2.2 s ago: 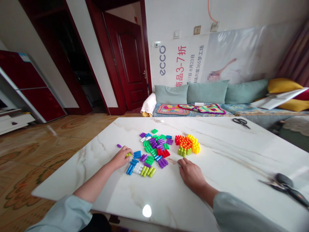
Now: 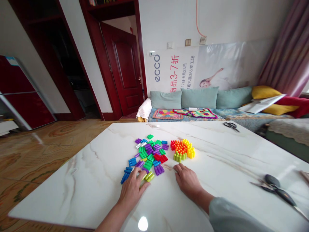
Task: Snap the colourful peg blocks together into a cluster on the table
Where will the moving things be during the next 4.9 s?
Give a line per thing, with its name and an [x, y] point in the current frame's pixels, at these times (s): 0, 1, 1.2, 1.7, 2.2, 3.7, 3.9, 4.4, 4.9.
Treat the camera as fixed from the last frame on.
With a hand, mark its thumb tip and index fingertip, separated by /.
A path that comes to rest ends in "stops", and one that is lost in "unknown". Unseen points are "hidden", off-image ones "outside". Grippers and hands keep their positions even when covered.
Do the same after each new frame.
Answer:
small lime peg block: hidden hidden hidden hidden hidden [165, 182] [164, 181] [163, 178] [163, 175]
lime three-peg block: [150, 177] [159, 177] [161, 171] [171, 169] [176, 170] [176, 160] stops
lime three-peg block: hidden hidden hidden [166, 179] [164, 177] [166, 174] [172, 164] [179, 164] [176, 163]
left hand: [147, 182]/[148, 174] [157, 181]/[161, 174] [164, 171]/[164, 168] [169, 166]/[172, 171] [172, 169]/[173, 172] [163, 162]/[173, 168] [166, 163]/[173, 166] [164, 162]/[171, 162] [164, 166]/[167, 160]
right hand: [177, 173]/[175, 172] [177, 173]/[175, 171] [177, 173]/[175, 171] [177, 163]/[175, 168] [178, 165]/[177, 164] [170, 174]/[164, 171] [176, 167]/[173, 165] [183, 166]/[182, 164] [181, 170]/[181, 170]

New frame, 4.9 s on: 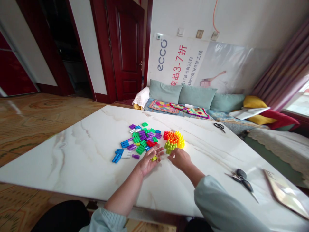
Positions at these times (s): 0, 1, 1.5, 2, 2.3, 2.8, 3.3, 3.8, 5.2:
small lime peg block: [154, 159] [159, 154] [178, 151] [175, 150] [173, 150] hidden hidden hidden hidden
small lime peg block: [138, 144] [138, 144] [138, 144] [138, 144] [138, 144] [138, 144] [138, 144] [138, 146] [165, 160]
left hand: [157, 151]/[159, 146] [160, 156]/[163, 146] [162, 154]/[162, 156] [159, 152]/[160, 154] [160, 152]/[160, 154] [155, 149]/[156, 150] [137, 148]/[138, 141] [138, 146]/[138, 145] [163, 161]/[167, 159]
right hand: [170, 157]/[170, 157] [161, 154]/[158, 151] [177, 154]/[178, 154] [177, 153]/[176, 150] [175, 157]/[174, 157] [166, 160]/[168, 163] [166, 160]/[168, 163] [166, 160]/[167, 163] [165, 162]/[163, 161]

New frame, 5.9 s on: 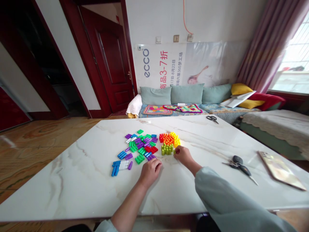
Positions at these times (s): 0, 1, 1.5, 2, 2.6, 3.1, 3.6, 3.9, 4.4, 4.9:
green three-peg block: [140, 159] [140, 156] [155, 158] [174, 153] [178, 148] stops
green three-peg block: [142, 151] [142, 151] [142, 151] [142, 151] [142, 151] [142, 151] [137, 148] [136, 156] [158, 160] [163, 152]
left hand: [160, 165]/[162, 166] [144, 163]/[145, 155] [156, 161]/[156, 152] [162, 167]/[161, 153] [160, 164]/[161, 157] [154, 160]/[157, 158] [139, 159]/[139, 147] [139, 159]/[137, 156] [157, 161]/[154, 157] [156, 159]/[156, 159]
right hand: [177, 155]/[175, 154] [175, 160]/[175, 162] [162, 161]/[162, 160] [177, 155]/[176, 154] [182, 151]/[180, 149] [173, 151]/[175, 154] [167, 166]/[165, 167] [167, 166]/[166, 167] [162, 163]/[160, 160] [169, 154]/[168, 153]

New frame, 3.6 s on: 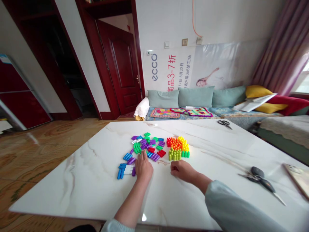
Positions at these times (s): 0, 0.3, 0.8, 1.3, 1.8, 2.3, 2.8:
green three-peg block: [144, 152] [143, 160] [166, 166] [172, 158] [188, 158] stops
left hand: [146, 163]/[146, 151] [145, 163]/[144, 160] [164, 166]/[161, 162] [163, 165]/[163, 164] [164, 165]/[164, 164] [164, 164]/[163, 164] [155, 160]/[157, 159]
right hand: [174, 173]/[173, 173] [175, 172]/[173, 173] [169, 168]/[168, 166] [177, 159]/[175, 158] [194, 158]/[191, 157] [191, 154]/[191, 155] [167, 174]/[171, 177]

